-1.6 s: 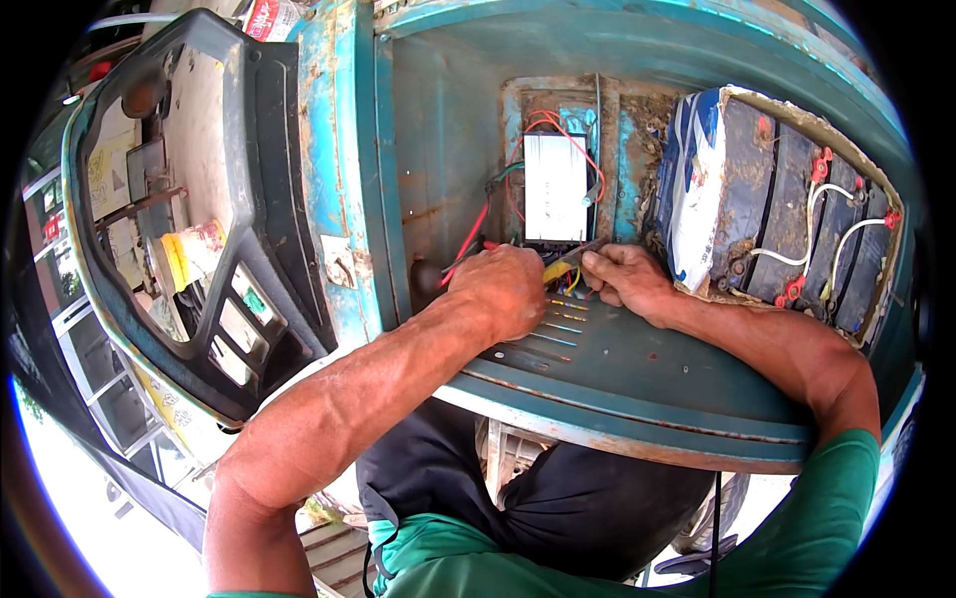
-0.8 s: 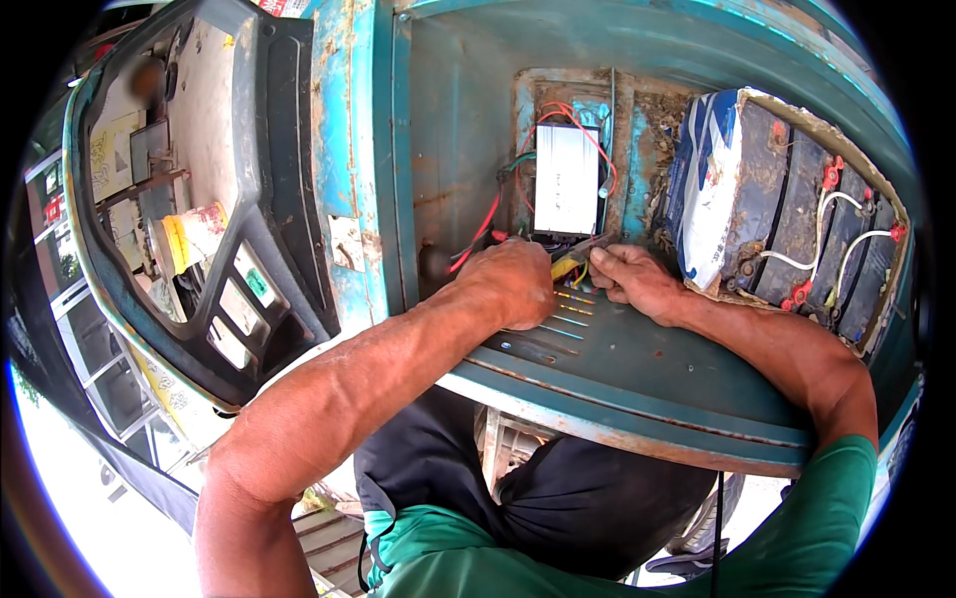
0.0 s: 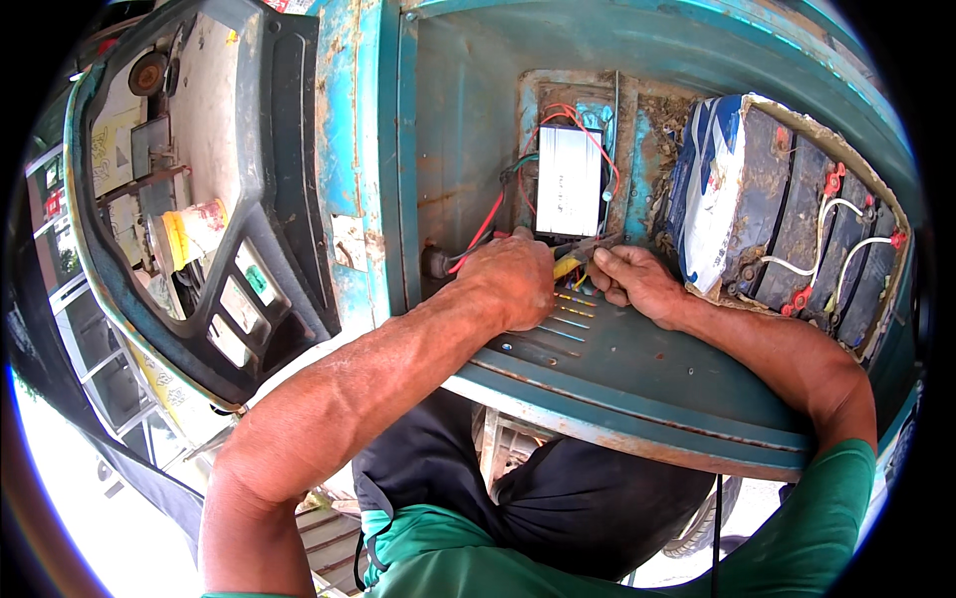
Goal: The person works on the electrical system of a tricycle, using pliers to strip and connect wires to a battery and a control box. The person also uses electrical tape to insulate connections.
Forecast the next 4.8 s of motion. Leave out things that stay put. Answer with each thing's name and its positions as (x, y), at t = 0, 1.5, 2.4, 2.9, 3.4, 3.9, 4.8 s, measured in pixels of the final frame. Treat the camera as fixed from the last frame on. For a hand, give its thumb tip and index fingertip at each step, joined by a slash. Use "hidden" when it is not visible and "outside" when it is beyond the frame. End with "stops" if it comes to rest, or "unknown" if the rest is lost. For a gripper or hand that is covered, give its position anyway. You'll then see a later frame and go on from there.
yellow-handled pliers: (575, 257) (573, 252) (573, 222) (578, 231) (569, 244) (570, 250) (572, 255)
left hand: (540, 291)/(531, 275) (539, 285)/(529, 272) (548, 263)/(532, 251) (549, 275)/(531, 260) (534, 283)/(521, 272) (528, 288)/(520, 276) (538, 292)/(526, 278)
right hand: (595, 248)/(598, 279) (597, 241)/(605, 272) (617, 232)/(597, 254) (608, 239)/(598, 248) (605, 243)/(594, 248) (609, 242)/(600, 252) (600, 242)/(599, 272)

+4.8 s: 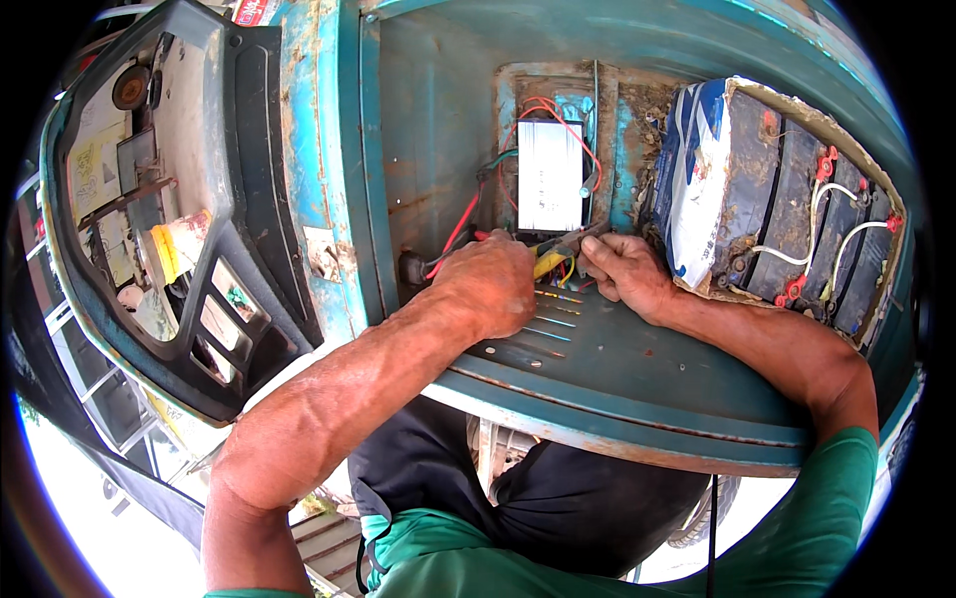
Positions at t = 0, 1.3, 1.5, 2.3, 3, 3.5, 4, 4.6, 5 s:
yellow-handled pliers: (556, 253) (562, 252) (528, 267) (499, 287) (481, 289) (489, 293) (512, 302) (530, 277) (755, 287)
bunch of thin colored controller wires: (568, 272) (571, 273) (564, 266) (547, 284) stops
left hand: (522, 291)/(509, 278) (525, 293)/(519, 270) (496, 326)/(494, 285) (488, 326)/(485, 295) (479, 314)/(474, 282) (486, 314)/(481, 276) (511, 324)/(505, 288) (523, 311)/(504, 285) (709, 290)/(703, 232)
right hand: (584, 237)/(585, 268) (589, 244)/(580, 254) (587, 243)/(582, 250) (565, 216)/(583, 247) (655, 362)/(670, 344) (685, 366)/(700, 342) (690, 354)/(685, 321) (723, 385)/(735, 360) (721, 377)/(737, 353)

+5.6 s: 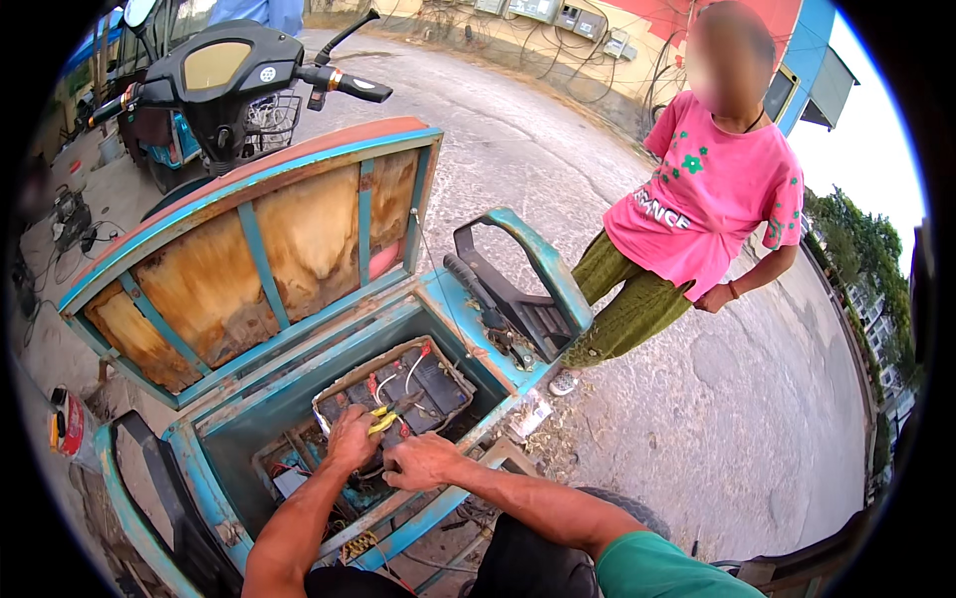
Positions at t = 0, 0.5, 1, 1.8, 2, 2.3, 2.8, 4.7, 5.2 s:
left hand: (381, 437)/(376, 419) (354, 422)/(349, 412) (321, 454)/(320, 454) (324, 514)/(329, 506) (329, 511)/(329, 509) (336, 510)/(323, 510) (328, 489)/(317, 495) (318, 514)/(321, 511) (319, 508)/(321, 506)
right hand: (393, 477)/(399, 472) (394, 472)/(403, 465) (391, 470)/(399, 465) (392, 470)/(397, 463) (390, 469)/(396, 462) (389, 468)/(397, 462) (392, 467)/(397, 460) (392, 472)/(396, 465) (349, 511)/(352, 507)

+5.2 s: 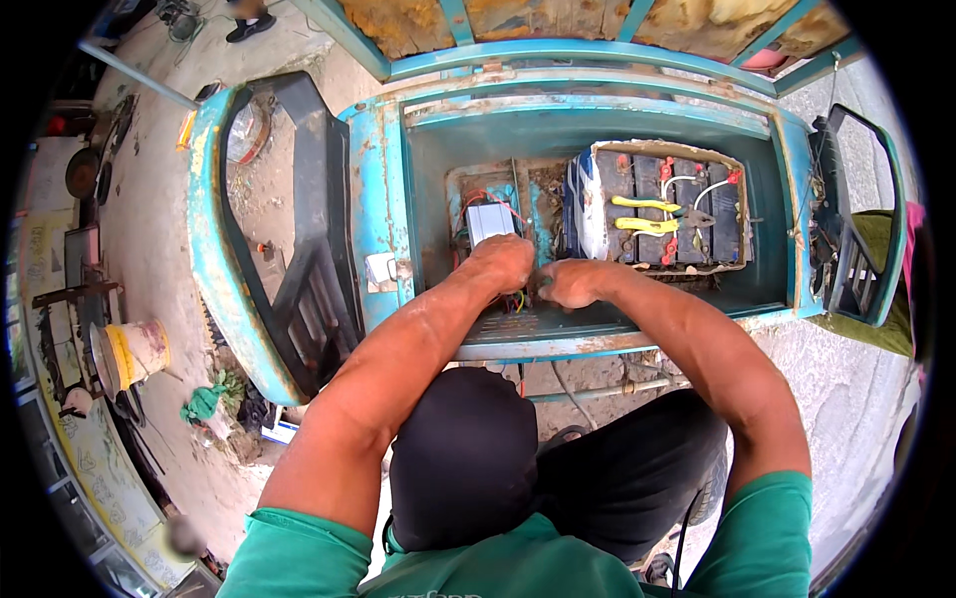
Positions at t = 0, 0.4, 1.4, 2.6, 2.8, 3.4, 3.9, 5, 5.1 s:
left hand: (510, 271)/(511, 268) (520, 275)/(520, 271) (507, 294)/(504, 282) (513, 264)/(507, 263) (513, 280)/(510, 276) (518, 272)/(506, 273) (502, 266)/(493, 267) (515, 277)/(508, 278) (515, 277)/(506, 280)
right hand: (542, 294)/(543, 286) (535, 280)/(532, 288) (531, 283)/(529, 294) (521, 280)/(521, 288) stops

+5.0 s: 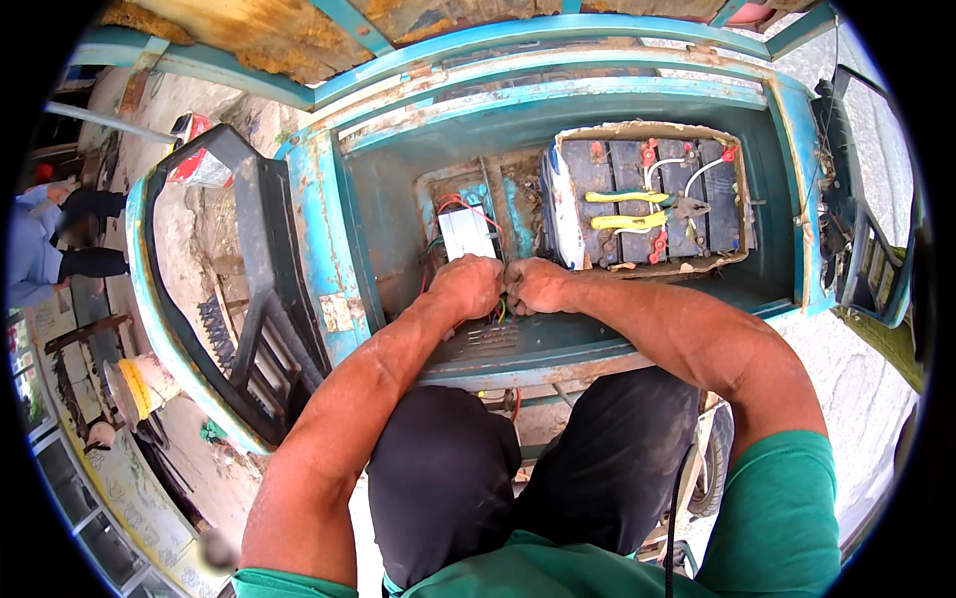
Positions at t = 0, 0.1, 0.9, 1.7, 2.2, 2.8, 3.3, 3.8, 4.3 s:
left hand: (495, 286)/(490, 287) (495, 285)/(488, 289) (495, 289)/(490, 289) (481, 317)/(480, 307) (481, 308)/(481, 308) (481, 309)/(481, 315) (479, 308)/(483, 308) stops

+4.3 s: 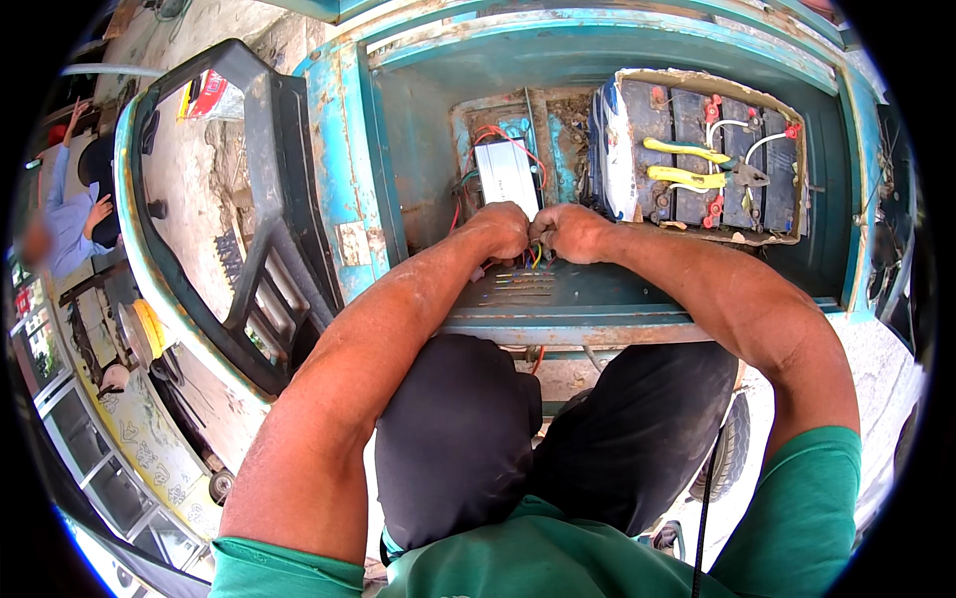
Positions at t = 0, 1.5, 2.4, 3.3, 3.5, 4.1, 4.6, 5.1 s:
left hand: (508, 249)/(510, 249) (511, 244)/(510, 242) (513, 237)/(505, 230) (514, 248)/(498, 249) (514, 247)/(502, 255) (522, 248)/(516, 261) (513, 256)/(508, 246) (526, 234)/(517, 231)
right hand: (542, 240)/(535, 241) (533, 248)/(537, 243) (528, 240)/(531, 246) (522, 246)/(519, 246) (524, 249)/(519, 247) (525, 252)/(521, 251) (521, 249)/(522, 247) (530, 248)/(529, 251)

